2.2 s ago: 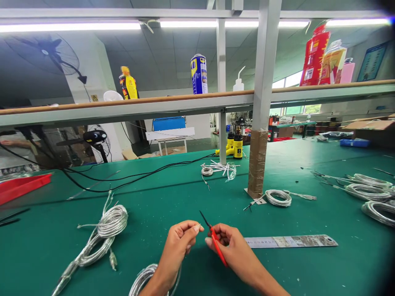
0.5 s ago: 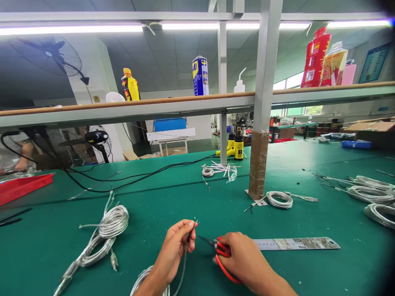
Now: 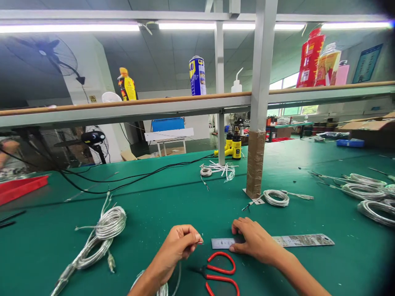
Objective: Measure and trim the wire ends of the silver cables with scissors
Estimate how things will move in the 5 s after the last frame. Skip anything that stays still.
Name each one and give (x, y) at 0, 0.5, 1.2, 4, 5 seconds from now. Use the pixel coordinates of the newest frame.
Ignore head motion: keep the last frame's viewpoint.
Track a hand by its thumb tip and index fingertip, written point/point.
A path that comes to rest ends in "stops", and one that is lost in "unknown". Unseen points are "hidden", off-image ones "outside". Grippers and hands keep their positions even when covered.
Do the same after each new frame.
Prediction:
steel ruler: (275, 242) (288, 253) (277, 236) (274, 251) (274, 251)
coiled silver cable: (147, 286) (147, 284) (147, 284) (59, 244) (59, 244)
coiled silver cable: (276, 197) (276, 197) (276, 197) (291, 199) (101, 263)
left hand: (201, 233)/(200, 243) (208, 239)/(207, 251) (210, 244)/(209, 256) (132, 195)/(135, 189) (110, 258)/(126, 256)
right hand: (235, 245)/(234, 237) (225, 225)/(237, 242) (222, 219)/(235, 240) (259, 197)/(253, 200) (189, 226)/(187, 231)

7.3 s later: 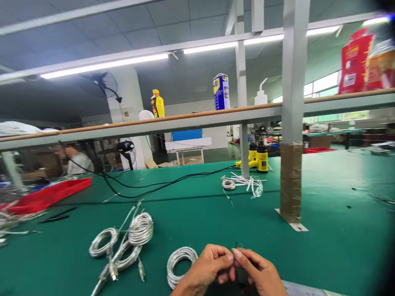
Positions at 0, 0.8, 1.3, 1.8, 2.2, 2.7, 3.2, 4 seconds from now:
red-handled scissors: outside outside outside outside outside outside outside (286, 260)
coiled silver cable: (183, 267) (183, 267) (185, 267) (187, 269) (187, 269) (187, 269) (188, 269) (197, 267)
left hand: (235, 251)/(235, 267) (234, 248)/(235, 253) (233, 249)/(235, 254) (232, 242)/(237, 249) (233, 243)/(238, 247) (235, 245)/(239, 251) (233, 242)/(239, 250) (241, 252)/(242, 262)

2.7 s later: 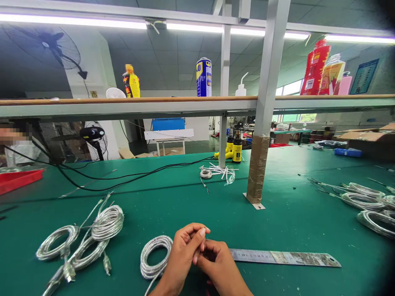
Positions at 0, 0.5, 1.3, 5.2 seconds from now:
red-handled scissors: (210, 284) (213, 277) (220, 236) (222, 259)
coiled silver cable: (157, 257) (157, 257) (166, 254) hidden
left hand: (205, 228)/(209, 233) (204, 225)/(209, 232) (210, 234)/(211, 242) unknown
right hand: (194, 255)/(193, 265) (234, 283)/(221, 271) (210, 234)/(214, 241) (204, 265)/(223, 266)

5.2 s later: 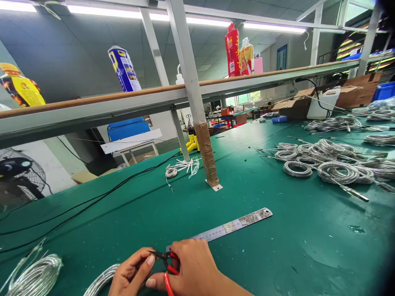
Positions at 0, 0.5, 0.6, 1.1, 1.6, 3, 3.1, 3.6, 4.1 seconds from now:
red-handled scissors: (169, 266) (169, 268) (169, 268) (182, 248) (191, 279) (189, 289) stops
steel ruler: (223, 229) (223, 229) (223, 229) (223, 229) (223, 229) (226, 215) (226, 215) (226, 217) (231, 219)
coiled silver cable: hidden (102, 283) (102, 283) (102, 282) (102, 284) outside stops
right hand: (148, 285)/(178, 269) (148, 282)/(178, 270) (149, 280)/(177, 270) (170, 247)/(189, 248) (186, 270)/(189, 262) (190, 220)/(201, 234) (190, 220)/(202, 234) (189, 222)/(203, 236) (190, 225)/(190, 230)

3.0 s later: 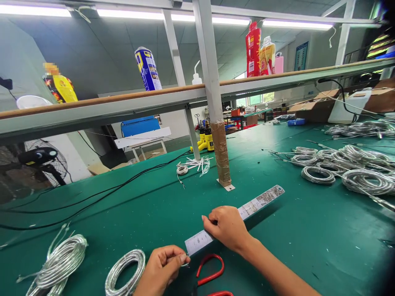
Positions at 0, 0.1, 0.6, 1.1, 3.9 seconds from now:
steel ruler: (239, 215) (240, 215) (238, 217) (244, 220) (271, 208)
left hand: (189, 251)/(188, 265) (190, 252)/(189, 266) (192, 255)/(190, 269) (181, 241)/(185, 249) unknown
right hand: (205, 216)/(216, 231) (205, 216)/(216, 231) (204, 218)/(217, 232) (204, 221)/(203, 226) (323, 170)/(309, 161)

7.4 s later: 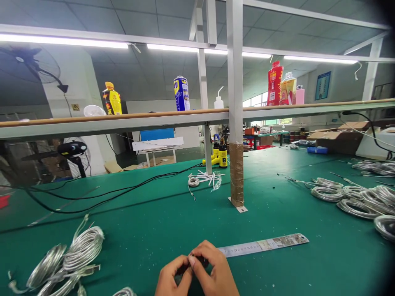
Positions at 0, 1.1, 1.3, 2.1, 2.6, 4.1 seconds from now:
red-handled scissors: hidden (209, 287) (209, 287) (209, 287) (209, 287) (200, 268)
right hand: (192, 255)/(189, 263) (194, 251)/(193, 261) (193, 250)/(194, 260) (194, 248)/(197, 259) (201, 246)/(204, 255) (187, 273)/(207, 274)

